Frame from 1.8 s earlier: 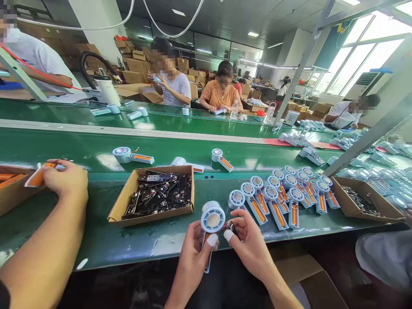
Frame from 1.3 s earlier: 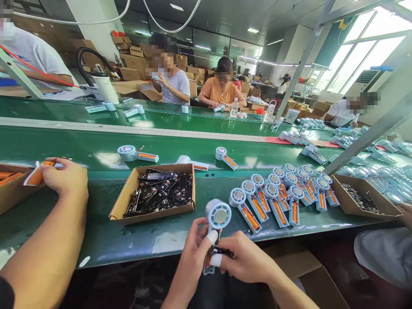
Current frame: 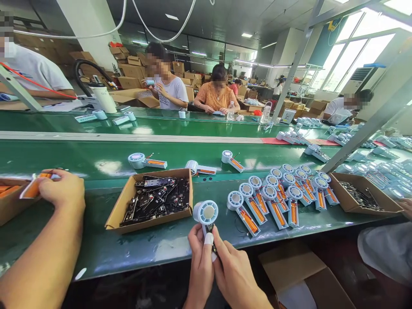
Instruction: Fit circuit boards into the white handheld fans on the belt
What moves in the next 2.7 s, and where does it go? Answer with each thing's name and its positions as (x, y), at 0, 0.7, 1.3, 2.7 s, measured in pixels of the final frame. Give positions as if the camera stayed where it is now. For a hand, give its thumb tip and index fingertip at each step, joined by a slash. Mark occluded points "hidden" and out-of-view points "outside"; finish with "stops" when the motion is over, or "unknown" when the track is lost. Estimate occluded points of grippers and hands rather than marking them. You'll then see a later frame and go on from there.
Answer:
white handheld fan: (207, 222) (212, 212) (216, 206) (216, 206)
white handheld fan: (242, 210) (242, 210) (243, 210) (237, 219)
black circuit board: (212, 240) (213, 223) (194, 217) (194, 217)
black circuit board: hidden hidden (180, 194) (220, 248)
left hand: (207, 233)/(202, 226) (172, 198)/(180, 194) (178, 184)/(173, 180) (226, 241)/(231, 243)
right hand: (217, 256)/(210, 225) (217, 237)/(216, 211) (258, 221)/(248, 215) (250, 222)/(244, 216)

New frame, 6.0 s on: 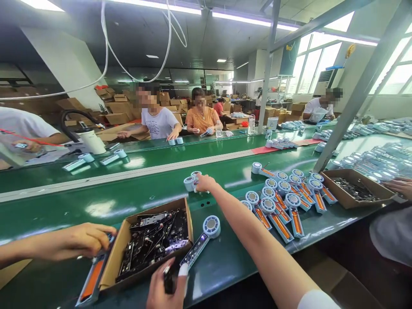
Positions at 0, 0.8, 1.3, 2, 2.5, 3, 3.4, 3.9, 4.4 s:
white handheld fan: hidden (234, 245) (233, 252) (232, 243) (233, 254) (232, 249) (233, 255) (234, 254) (233, 248)
white handheld fan: (192, 181) (237, 223) stops
black circuit board: (169, 280) (196, 292) (226, 279) (208, 275) (210, 270) (213, 278) (216, 284) (217, 272) (220, 269)
left hand: (179, 269)/(176, 259) (204, 281)/(201, 271) (233, 268)/(229, 257) (221, 263)/(222, 260) (219, 255)/(220, 256) unknown
right hand: (193, 184)/(196, 178) (252, 250)/(242, 239) (238, 255)/(234, 260) (237, 263)/(216, 262) (238, 261)/(228, 264) (227, 268)/(222, 272) (230, 260)/(223, 261) (234, 260)/(224, 263) (232, 256)/(232, 267)

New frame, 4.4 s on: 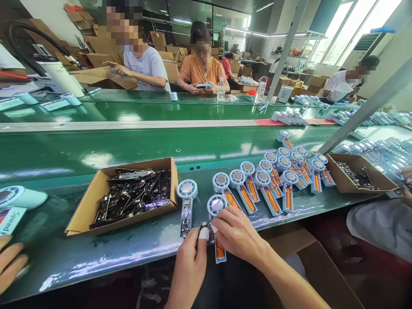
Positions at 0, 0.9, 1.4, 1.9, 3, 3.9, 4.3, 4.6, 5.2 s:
white handheld fan: (218, 216) (218, 216) (218, 222) (219, 223) (218, 221) (218, 221) (218, 224) stops
black circuit board: (202, 232) (208, 229) (208, 229) (206, 228) (201, 238) (198, 241) (198, 240) (198, 238) (204, 229)
left hand: (207, 229)/(210, 237) (207, 233)/(212, 240) (203, 233)/(210, 241) (203, 232)/(210, 226) (205, 234)/(204, 223) (204, 236)/(208, 224) (203, 235)/(212, 225) (203, 233)/(212, 223) (195, 243)/(213, 222)
right hand: (216, 223)/(215, 232) (216, 224)/(218, 234) (217, 225)/(209, 226) (240, 228)/(222, 236) (216, 224)/(213, 228) (214, 222)/(210, 230) (213, 226)/(207, 226) stops

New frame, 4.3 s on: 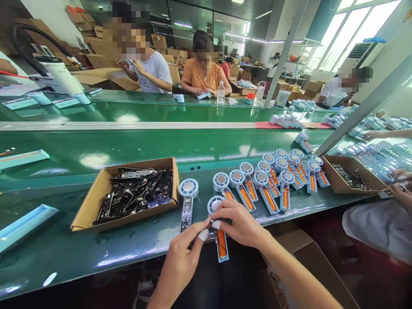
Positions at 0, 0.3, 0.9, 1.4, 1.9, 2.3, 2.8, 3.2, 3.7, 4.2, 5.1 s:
white handheld fan: (218, 221) (219, 221) (219, 223) (216, 224) (214, 215) (213, 215) (216, 221) (216, 222) (218, 223) (219, 228) (211, 230)
black circuit board: (200, 236) (199, 235) (205, 227) (197, 239) (205, 232) (204, 231) (198, 240) (197, 240) (194, 241) (241, 251) (223, 257)
left hand: (204, 232)/(212, 222) (204, 230)/(213, 221) (196, 240)/(213, 220) (200, 237)/(201, 226) (203, 246)/(208, 229) (200, 243)/(208, 227) (203, 238)/(206, 227) (203, 237)/(207, 226) (205, 235)/(212, 225) (226, 236)/(222, 226) (209, 234)/(215, 226)
right hand: (213, 223)/(208, 223) (217, 223)/(210, 222) (216, 224)/(211, 223) (212, 227)/(208, 228) (216, 228)/(211, 235) (213, 227)/(209, 236) (218, 225)/(211, 229) (214, 226)/(208, 230) (212, 224)/(205, 225) (222, 233)/(225, 237) (209, 268)/(223, 280)

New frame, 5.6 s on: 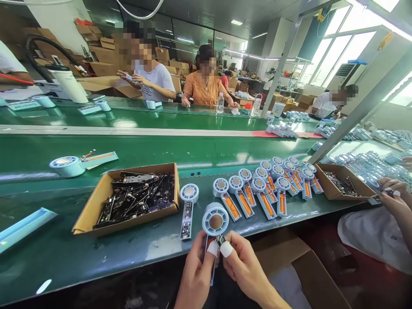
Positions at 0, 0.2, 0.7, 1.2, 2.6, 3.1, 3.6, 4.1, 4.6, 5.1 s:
white handheld fan: (188, 207) (188, 207) (188, 207) (188, 207) (203, 164) (218, 137) (253, 145) stops
white handheld fan: (214, 231) (213, 230) (215, 233) (215, 222) (187, 166) (208, 138) (245, 146) stops
white handheld fan: (80, 163) (80, 163) (80, 163) (80, 163) (80, 163) (80, 163) (154, 188) (214, 207) (215, 201) (216, 206)
black circuit board: (222, 243) (226, 253) (227, 256) (218, 239) (205, 177) hidden hidden hidden hidden hidden
left hand: (214, 242)/(211, 230) (212, 235)/(211, 227) (210, 235)/(212, 227) (209, 232)/(205, 220) (171, 225)/(185, 221) unknown
right hand: (221, 244)/(223, 258) (217, 257)/(218, 240) (229, 262)/(223, 240) (224, 250)/(218, 223) (205, 180)/(210, 175) (215, 151)/(220, 145) (237, 222)/(227, 218) (232, 213)/(224, 198) (227, 216)/(218, 200) (230, 219)/(223, 206)

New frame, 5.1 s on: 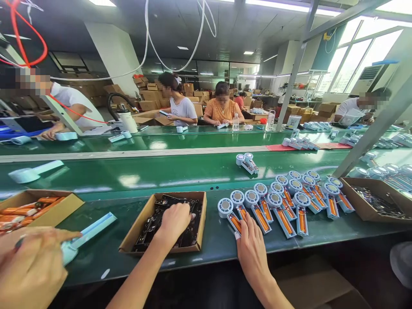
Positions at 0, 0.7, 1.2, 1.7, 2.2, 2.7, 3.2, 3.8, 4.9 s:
white handheld fan: (230, 215) (234, 222) (235, 229) (233, 228) (233, 227) (232, 225) (232, 225) (233, 231) (231, 237)
black circuit board: hidden (176, 220) (214, 243) (216, 240) (217, 237) (217, 243) (222, 240) (223, 241) (211, 247)
left hand: (188, 213)/(187, 216) (182, 219)/(182, 208) (222, 243)/(221, 252) unknown
right hand: (246, 234)/(238, 220) (240, 232)/(229, 227) (232, 234)/(226, 233) (234, 236)/(226, 234) (233, 242)/(226, 244) (233, 239)/(225, 243) (228, 238)/(227, 246) (230, 238)/(223, 242) (248, 240)/(235, 236)

